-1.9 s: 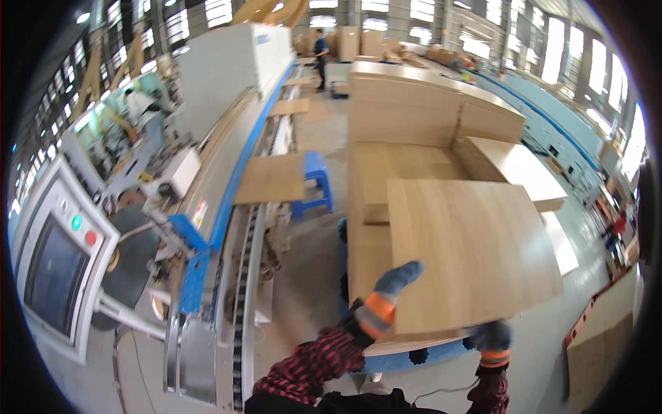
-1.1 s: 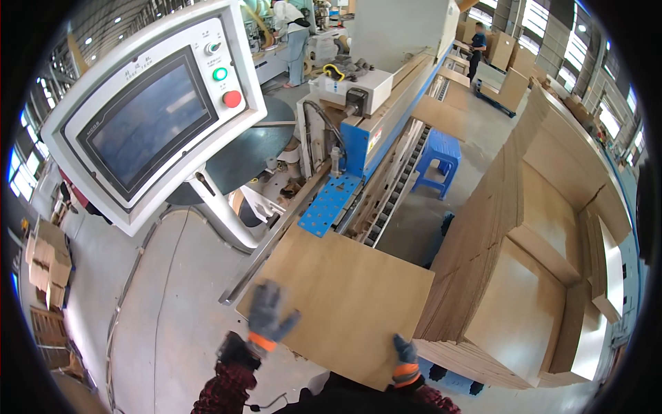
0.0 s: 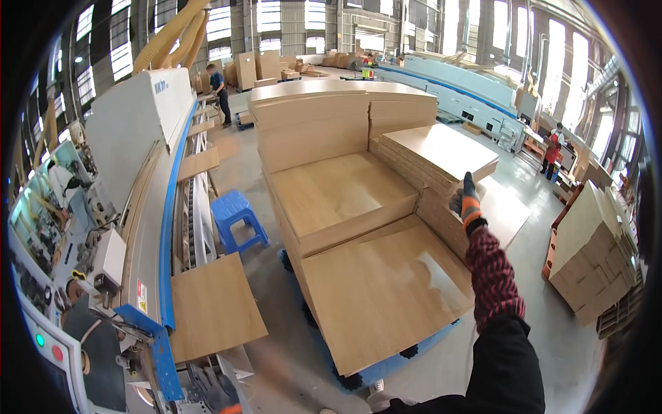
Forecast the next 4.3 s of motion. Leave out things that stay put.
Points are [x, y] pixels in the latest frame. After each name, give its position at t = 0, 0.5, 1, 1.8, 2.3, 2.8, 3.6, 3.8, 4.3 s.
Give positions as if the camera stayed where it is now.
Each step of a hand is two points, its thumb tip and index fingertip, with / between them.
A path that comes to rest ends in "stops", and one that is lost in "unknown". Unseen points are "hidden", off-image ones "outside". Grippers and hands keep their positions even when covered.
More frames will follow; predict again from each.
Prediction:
light wood panel: [443, 148] [438, 186] [365, 326] [228, 407] [220, 340] [201, 151] stops
light wood panel: [385, 290] [385, 290] [385, 290] [385, 290] [385, 290] [386, 293] [279, 410] outside [225, 389]
left hand: [203, 366]/[191, 358] [342, 295]/[356, 285] [313, 389]/[319, 380] outside [211, 372]/[204, 364] [291, 349]/[296, 356] outside outside outside/[224, 406]
right hand: [466, 174]/[462, 186] [447, 226]/[443, 239] [466, 268]/[462, 260] [301, 392]/[303, 392] [272, 352]/[277, 347] [455, 284]/[469, 281] [362, 390]/[359, 386] [325, 405]/[322, 402] [295, 373]/[295, 376]

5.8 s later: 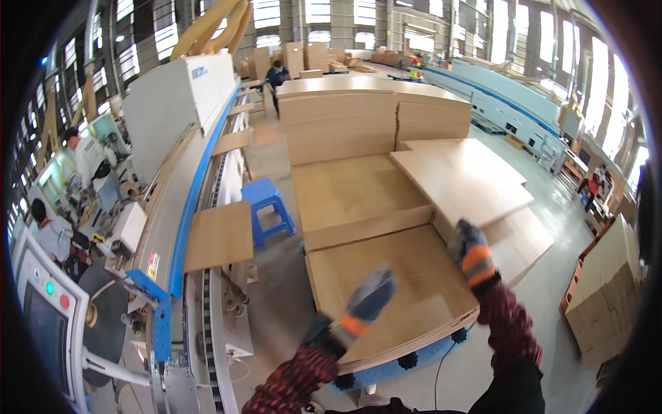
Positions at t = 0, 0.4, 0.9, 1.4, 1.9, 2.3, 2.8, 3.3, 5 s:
light wood panel: [462, 181] [397, 286] [244, 389] [198, 381] [210, 318] [220, 276] [212, 145] stops
light wood panel: hidden [461, 160] [461, 160] [461, 160] [461, 160] [463, 165] [461, 165] [399, 281] [214, 285]
left hand: [377, 280]/[384, 270] [348, 350]/[352, 342] outside [225, 410]/[209, 398] [210, 349]/[199, 339] [205, 309]/[196, 301] [269, 330]/[269, 322] [351, 338]/[350, 323] [204, 313]/[192, 304]
right hand: [463, 221]/[467, 232] [501, 292]/[502, 281] [341, 353]/[339, 354] [276, 381]/[276, 380] [255, 338]/[262, 330] [465, 198]/[479, 207] [476, 190]/[477, 200] [431, 346]/[420, 339] [449, 221]/[456, 224]

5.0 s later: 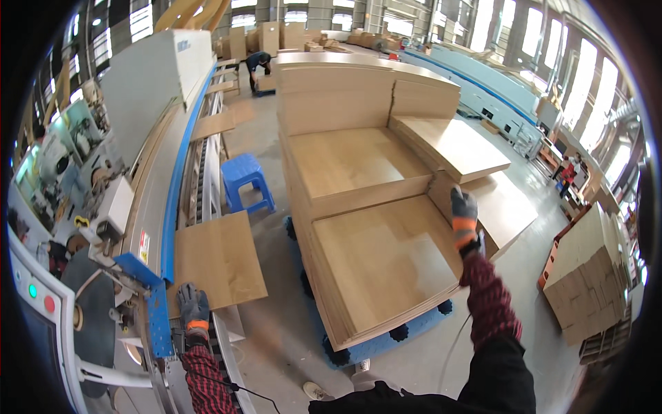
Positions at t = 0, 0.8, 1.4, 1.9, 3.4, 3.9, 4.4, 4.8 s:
light wood panel: [215, 263] [212, 111] [212, 111] [212, 111] [212, 111] [212, 111] [212, 111] hidden
light wood panel: [455, 144] [451, 143] [416, 250] [254, 372] [210, 145] stops
light wood panel: [388, 259] [388, 259] [388, 259] [388, 259] [386, 258] [359, 284] [254, 373] [209, 345]
left hand: [203, 295]/[189, 286] [321, 270]/[314, 261] [371, 307]/[370, 286] [204, 403]/[207, 401] [269, 303]/[262, 296] [293, 323]/[293, 320] [210, 413]/outside [227, 389]/[211, 378]
right hand: [450, 191]/[454, 195] [462, 169]/[461, 173] [467, 282]/[461, 282] [333, 335]/[327, 336] [434, 263]/[449, 256] [433, 292]/[444, 292] [335, 358]/[332, 357] [280, 348]/[280, 349]

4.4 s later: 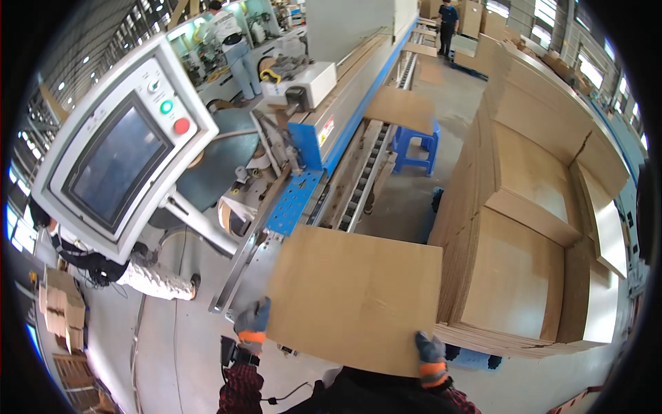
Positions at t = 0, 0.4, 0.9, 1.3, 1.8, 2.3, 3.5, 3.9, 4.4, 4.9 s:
light wood panel: [355, 298] [331, 248] [372, 203] [387, 171] [417, 129] stops
light wood panel: [601, 298] [601, 298] [601, 298] [600, 307] [591, 316] [470, 330] [348, 215] [413, 81] stops
light wood panel: hidden hidden hidden hidden hidden [602, 297] [602, 297] [599, 306] [590, 314] [480, 332]
left hand: [270, 305]/[262, 307] [307, 295]/[301, 276] [325, 228]/[319, 210] [343, 193]/[332, 181] [493, 299]/[499, 293] [389, 337]/[400, 331] [311, 234]/[301, 221] [383, 223]/[376, 210] [542, 320]/[542, 320] [401, 328]/[406, 325]
right hand: [419, 332]/[416, 329] [380, 291]/[377, 292] [511, 306]/[523, 311] [576, 331]/[575, 333] [571, 342]/[564, 349] [529, 384]/[522, 371] [427, 257]/[443, 246] [571, 336]/[571, 343] [549, 340]/[543, 350] [536, 368]/[532, 365]

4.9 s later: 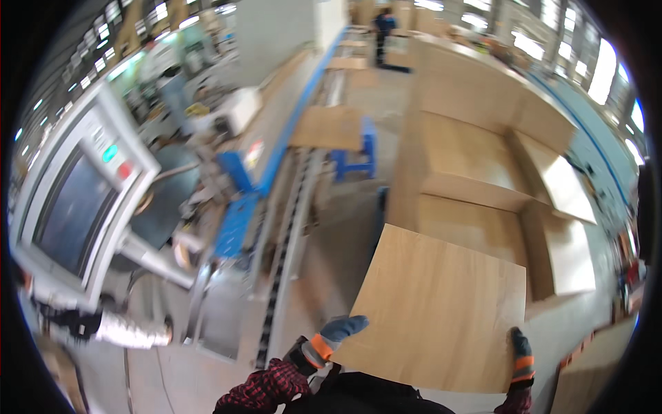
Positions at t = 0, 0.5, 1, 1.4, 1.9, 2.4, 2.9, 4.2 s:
light wood panel: [440, 310] [291, 312] [283, 258] [304, 219] [346, 66] stops
light wood panel: [569, 252] [569, 252] [569, 252] [569, 252] [565, 257] [523, 283] [338, 315] [316, 197]
left hand: [362, 325]/[367, 322] [233, 333]/[218, 324] [272, 294]/[258, 280] [270, 250]/[257, 236] [383, 246]/[382, 235] [478, 292]/[478, 292] [269, 346]/[274, 342] [278, 221]/[270, 210]
right hand: [518, 329]/[513, 328] [379, 319]/[376, 318] [345, 267]/[343, 268] [449, 258]/[468, 253] [559, 293]/[552, 299] [499, 341]/[495, 340] [439, 308]/[436, 307] [552, 266]/[560, 267]

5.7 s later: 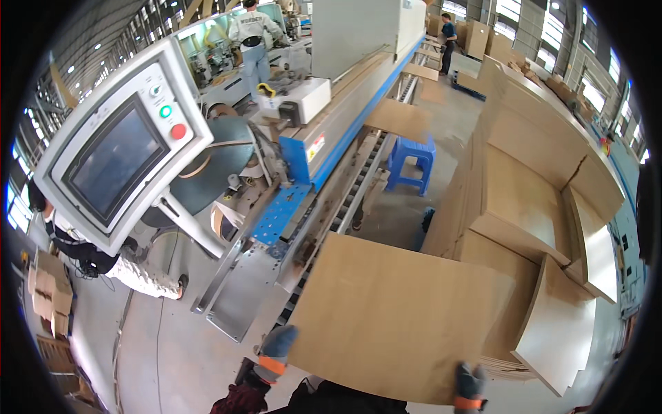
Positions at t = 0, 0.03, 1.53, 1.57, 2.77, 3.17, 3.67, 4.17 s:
light wood panel: [393, 316] [377, 315] [402, 188] stops
light wood panel: [559, 326] [559, 326] [543, 325] [545, 326] [288, 297] [319, 248] [357, 204] [357, 204]
left hand: [297, 335]/[301, 331] [282, 334]/[285, 330] [498, 317]/[495, 312] [508, 322]/[502, 314] [269, 323]/[259, 307] [306, 273]/[297, 257] [354, 236]/[342, 225] [532, 324]/[517, 318]
right hand: [474, 366]/[467, 363] [462, 361]/[456, 358] [568, 365]/[565, 376] [568, 368]/[566, 378] [359, 330]/[357, 329] [386, 272]/[379, 275] [526, 313]/[536, 307] [571, 353]/[569, 359]

